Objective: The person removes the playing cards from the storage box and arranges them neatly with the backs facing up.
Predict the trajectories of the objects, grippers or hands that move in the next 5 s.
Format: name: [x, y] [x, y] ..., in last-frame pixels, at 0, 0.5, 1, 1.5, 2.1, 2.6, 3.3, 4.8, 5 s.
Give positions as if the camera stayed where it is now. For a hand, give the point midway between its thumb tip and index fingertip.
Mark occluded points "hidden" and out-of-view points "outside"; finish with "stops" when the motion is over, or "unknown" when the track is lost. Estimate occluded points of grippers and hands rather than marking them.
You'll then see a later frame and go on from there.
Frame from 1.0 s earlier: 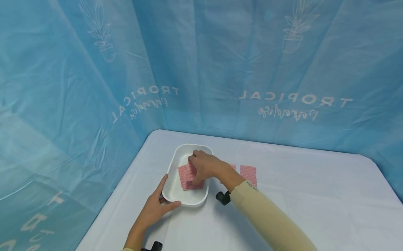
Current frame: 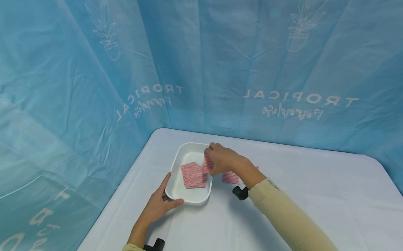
red-backed playing card: [208, 163] [218, 164] [228, 164] [238, 166] [248, 168] [256, 171] [264, 174] [270, 180] [270, 180]
right hand: [209, 165] [217, 164] [227, 164] [237, 166] [246, 168] [254, 172] [262, 175] [250, 170] [247, 169]

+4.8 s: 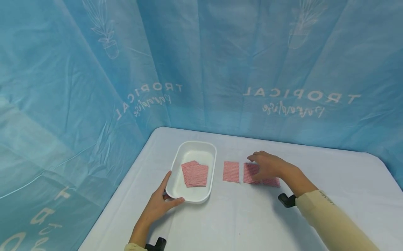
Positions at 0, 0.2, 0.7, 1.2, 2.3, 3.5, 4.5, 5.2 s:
right hand: [251, 169] [247, 167] [232, 166] [221, 164] [198, 170] [198, 180] [197, 176] [194, 172]

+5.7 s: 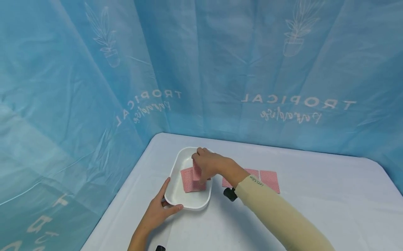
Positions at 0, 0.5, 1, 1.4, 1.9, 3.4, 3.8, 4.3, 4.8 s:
red-backed playing card: [198, 171] [206, 169] [217, 170] [227, 170] [234, 174] [256, 176] [263, 177] [271, 176] [280, 179]
right hand: [197, 172] [206, 170] [217, 171] [227, 171] [236, 175] [255, 177] [263, 178] [271, 179] [280, 182]

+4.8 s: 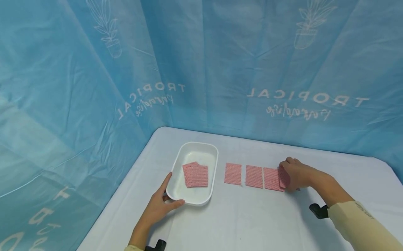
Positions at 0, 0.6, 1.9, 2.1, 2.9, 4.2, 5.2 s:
red-backed playing card: [285, 178] [289, 181] [295, 185] stops
right hand: [284, 181] [290, 184] [248, 164] [240, 162] [211, 164] [199, 180] [198, 178]

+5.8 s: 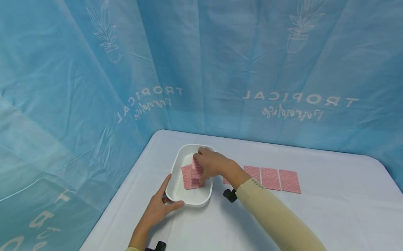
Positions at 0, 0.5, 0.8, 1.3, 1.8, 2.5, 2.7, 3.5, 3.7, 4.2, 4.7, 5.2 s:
red-backed playing card: [198, 169] [205, 159] [211, 156] [219, 159] [227, 160] [238, 165] [242, 166] [254, 170] [258, 170] [268, 173] [281, 175] [289, 177]
right hand: [198, 170] [204, 162] [210, 159] [219, 161] [226, 162] [239, 167] [242, 167] [254, 170] [257, 171] [268, 174] [279, 177] [289, 179]

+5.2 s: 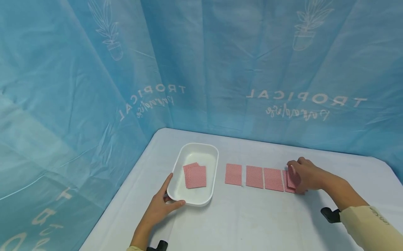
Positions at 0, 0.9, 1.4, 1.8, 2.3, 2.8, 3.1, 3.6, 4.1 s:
red-backed playing card: [293, 178] [306, 182] [312, 186] [311, 186] [314, 189] stops
right hand: [292, 180] [304, 185] [311, 188] [307, 187] [293, 172] [282, 166] [274, 166] [263, 167] [254, 166]

